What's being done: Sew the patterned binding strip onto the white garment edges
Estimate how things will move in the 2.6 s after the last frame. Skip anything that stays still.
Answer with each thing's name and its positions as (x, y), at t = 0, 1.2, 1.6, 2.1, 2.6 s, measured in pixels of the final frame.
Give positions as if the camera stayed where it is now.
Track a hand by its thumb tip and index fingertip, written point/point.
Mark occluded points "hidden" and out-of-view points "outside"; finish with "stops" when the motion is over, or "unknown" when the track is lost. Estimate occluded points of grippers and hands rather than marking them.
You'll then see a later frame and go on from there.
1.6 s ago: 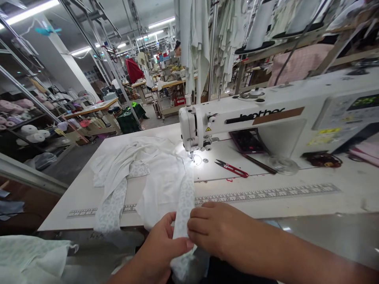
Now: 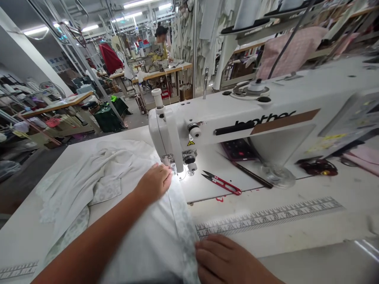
white garment with patterned binding: (127, 201) (122, 191) (122, 181) (118, 177) (126, 198)
left hand: (169, 174)/(172, 173) (178, 216)/(178, 199) (172, 192)/(172, 179) (170, 178)/(166, 176) (173, 268)/(184, 261)
right hand: (201, 270)/(194, 273) (202, 244)/(187, 235) (194, 216)/(182, 208) (187, 196)/(180, 197) outside

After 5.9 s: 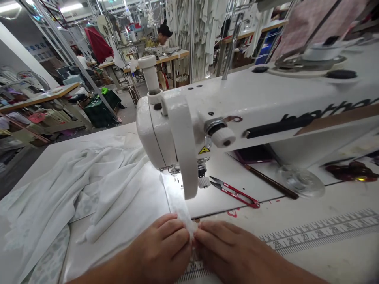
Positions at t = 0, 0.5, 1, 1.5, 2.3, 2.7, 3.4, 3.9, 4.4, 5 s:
white garment with patterned binding: (98, 201) (87, 180) (86, 172) (91, 171) (80, 178) (72, 181) (75, 184) (73, 186) (73, 185) (76, 183)
smartphone: (252, 154) hidden hidden hidden (250, 160) (246, 162) (241, 164) (240, 164) (242, 164) (243, 163)
left hand: (189, 244)/(191, 248) (175, 201)/(178, 205) (166, 180)/(166, 184) (166, 180)/(167, 186) (165, 181)/(168, 186) (161, 187)/(166, 190) (158, 191)/(166, 191) stops
right hand: (213, 255)/(193, 246) (190, 206)/(188, 214) (196, 200)/(195, 209) (240, 162)/(231, 157) (269, 167)/(240, 154) (265, 168)/(245, 157) (238, 153)/(238, 152) (235, 151)/(236, 149) (250, 164)/(240, 146) (249, 167)/(239, 145)

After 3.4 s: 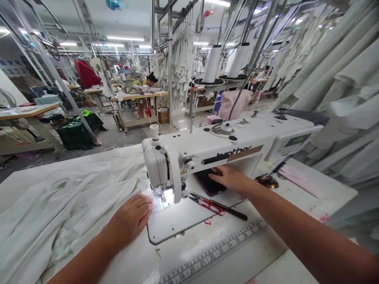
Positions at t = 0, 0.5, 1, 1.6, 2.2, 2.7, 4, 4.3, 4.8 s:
white garment with patterned binding: (71, 209) (69, 211) (69, 210) (73, 208) (71, 209) (74, 207) (80, 204) (81, 203) (82, 202)
right hand: (208, 174)/(208, 173) (206, 172)/(206, 170) (215, 181)/(209, 168) (215, 183)/(208, 168) (214, 183)/(208, 168) (213, 184)/(208, 168) (207, 171)/(208, 170) (204, 173)/(204, 171) (202, 170)/(201, 168)

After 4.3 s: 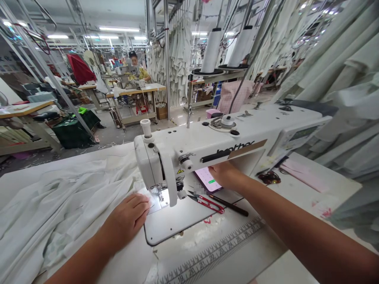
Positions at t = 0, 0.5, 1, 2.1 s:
white garment with patterned binding: (71, 207) (72, 205) (73, 204) (17, 238)
left hand: (146, 210)/(151, 211) (146, 208)/(151, 211) (146, 209)/(150, 211) (131, 203)/(132, 196)
right hand: (203, 170)/(203, 168) (201, 167)/(200, 164) (202, 167)/(201, 164) (222, 211)/(209, 206)

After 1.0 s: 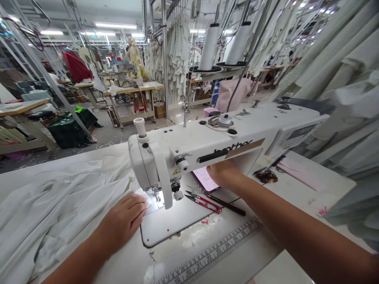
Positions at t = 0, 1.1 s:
white garment with patterned binding: (65, 207) (5, 244)
left hand: (143, 210)/(147, 212) (127, 204)/(129, 197)
right hand: (199, 167)/(199, 163) (219, 211)/(206, 207)

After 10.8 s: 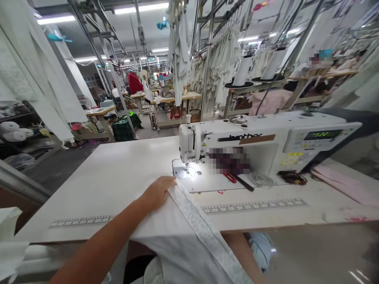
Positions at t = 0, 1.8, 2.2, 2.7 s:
white garment with patterned binding: (181, 237) (180, 224) (179, 219) (180, 216)
left hand: (166, 189)/(176, 183) (187, 196)/(186, 199) (187, 193)/(187, 196) (187, 190)/(186, 197)
right hand: (228, 233)/(221, 229) (203, 219)/(200, 219) (187, 197)/(189, 194) (189, 201)/(188, 191)

